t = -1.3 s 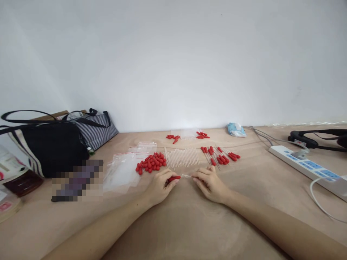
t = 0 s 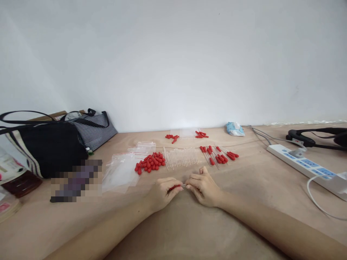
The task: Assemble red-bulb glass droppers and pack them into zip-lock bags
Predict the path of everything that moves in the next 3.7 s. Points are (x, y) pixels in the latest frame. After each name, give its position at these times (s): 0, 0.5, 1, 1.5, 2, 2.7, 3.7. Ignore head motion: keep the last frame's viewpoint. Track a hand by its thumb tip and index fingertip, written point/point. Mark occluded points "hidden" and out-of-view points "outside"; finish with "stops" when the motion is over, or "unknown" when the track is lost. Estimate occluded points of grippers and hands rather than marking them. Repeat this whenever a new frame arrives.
red rubber bulb: (174, 188) (211, 144) (210, 148) hidden hidden hidden hidden
clear glass dropper tube: (185, 186) (217, 148) hidden hidden hidden hidden hidden
clear glass dropper tube: hidden hidden hidden hidden (202, 156) (187, 177) (184, 186)
left hand: (182, 187)/(184, 187) (172, 181)/(175, 178) (173, 182)/(176, 179) (164, 163)/(165, 163) (164, 156)/(163, 160) (177, 184)/(177, 179) (179, 188)/(178, 191)
right hand: (189, 185)/(186, 189) (216, 149)/(216, 149) (212, 152)/(212, 153) (197, 153)/(200, 155) (202, 156)/(203, 159) (196, 181)/(190, 179) (193, 186)/(187, 188)

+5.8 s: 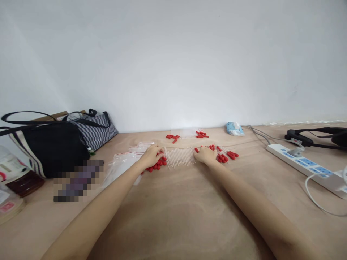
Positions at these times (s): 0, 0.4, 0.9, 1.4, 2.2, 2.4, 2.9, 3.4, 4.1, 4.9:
red rubber bulb: hidden (169, 175) (175, 178) (174, 181) (175, 190) (176, 186) (202, 148) hidden hidden hidden
clear glass dropper tube: hidden (203, 151) (187, 176) (185, 181) (185, 188) (184, 186) (206, 153) hidden hidden hidden
left hand: (164, 154)/(163, 155) (173, 176)/(171, 176) (176, 180)/(180, 178) (178, 182)/(181, 182) (182, 190)/(181, 193) (181, 187)/(182, 186) (176, 188)/(181, 181) (172, 179)/(175, 176) (163, 151)/(159, 154) (175, 177)/(176, 178)
right hand: (196, 151)/(199, 155) (202, 149)/(204, 154) (196, 178)/(189, 177) (191, 185)/(187, 184) (189, 187)/(187, 192) (187, 188)/(188, 190) (204, 151)/(206, 153) (197, 152)/(200, 154) (199, 153)/(198, 153) (201, 176)/(193, 171)

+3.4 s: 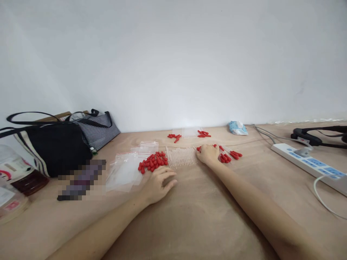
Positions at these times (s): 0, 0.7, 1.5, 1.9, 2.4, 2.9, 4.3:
red rubber bulb: hidden hidden (175, 176) (176, 177) (178, 184) (179, 188) hidden
clear glass dropper tube: hidden hidden (194, 173) (188, 177) (188, 184) (186, 188) hidden
left hand: (174, 179)/(177, 176) (165, 150)/(161, 154) (177, 176)/(178, 178) (178, 178)/(180, 179) (181, 185)/(182, 189) (182, 188)/(183, 192) (178, 182)/(182, 180)
right hand: (199, 151)/(202, 153) (201, 152)/(200, 153) (203, 176)/(195, 171) (197, 181)/(188, 177) (196, 184)/(189, 184) (192, 186)/(188, 191) (198, 154)/(200, 156)

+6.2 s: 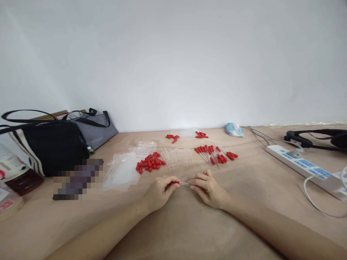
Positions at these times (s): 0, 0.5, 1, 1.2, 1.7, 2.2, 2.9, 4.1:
red rubber bulb: (175, 183) (176, 188) (193, 151) (201, 147) hidden hidden hidden hidden
clear glass dropper tube: (185, 183) (185, 188) (199, 157) (205, 153) hidden hidden hidden hidden
clear glass dropper tube: hidden hidden hidden hidden hidden hidden (197, 170) (187, 185)
left hand: (178, 184)/(180, 186) (180, 189)/(181, 193) (173, 182)/(175, 172) (173, 183)/(177, 180) (175, 183)/(178, 179) (162, 162)/(158, 160) (172, 182)/(178, 179) (180, 186)/(181, 188)
right hand: (193, 187)/(187, 187) (190, 188)/(187, 193) (200, 159)/(198, 160) (206, 152)/(206, 151) (192, 155)/(195, 157) (192, 153)/(194, 158) (202, 174)/(200, 174) (194, 187)/(189, 190)

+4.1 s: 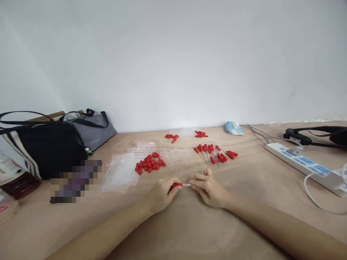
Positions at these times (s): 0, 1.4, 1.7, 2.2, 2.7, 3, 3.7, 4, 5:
red rubber bulb: hidden hidden (146, 152) (143, 145) (174, 176) (173, 179) (175, 187) (177, 187) hidden
clear glass dropper tube: hidden hidden hidden (198, 158) (185, 176) (184, 178) (184, 186) (184, 187) hidden
left hand: (180, 187)/(181, 188) (176, 186)/(178, 182) (150, 155)/(151, 155) (146, 149)/(147, 148) (176, 178)/(179, 178) (177, 179)/(180, 181) (180, 187)/(180, 191) (180, 188)/(181, 191) (174, 182)/(176, 179)
right hand: (194, 187)/(189, 190) (191, 154)/(192, 153) (190, 156)/(190, 155) (201, 162)/(199, 164) (194, 179)/(190, 180) (192, 181)/(187, 182) (191, 186)/(190, 189) (188, 186)/(187, 190) (202, 153)/(203, 156)

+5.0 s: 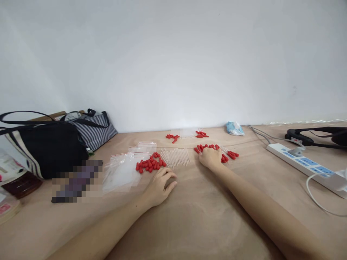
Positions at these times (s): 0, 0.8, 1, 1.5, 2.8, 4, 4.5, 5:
red rubber bulb: hidden hidden (149, 154) (148, 148) (176, 187) (211, 147) hidden hidden
clear glass dropper tube: hidden hidden hidden (192, 149) (187, 186) hidden hidden hidden
left hand: (175, 182)/(177, 180) (174, 180)/(176, 178) (154, 156)/(152, 157) (151, 152)/(148, 154) (180, 187)/(181, 190) (176, 185)/(180, 179) (158, 157)/(156, 160) unknown
right hand: (202, 154)/(204, 156) (187, 156)/(192, 157) (187, 155)/(191, 157) (195, 154)/(194, 154) (192, 184)/(189, 187) (210, 152)/(210, 153) (185, 154)/(188, 154) (191, 154)/(191, 156)

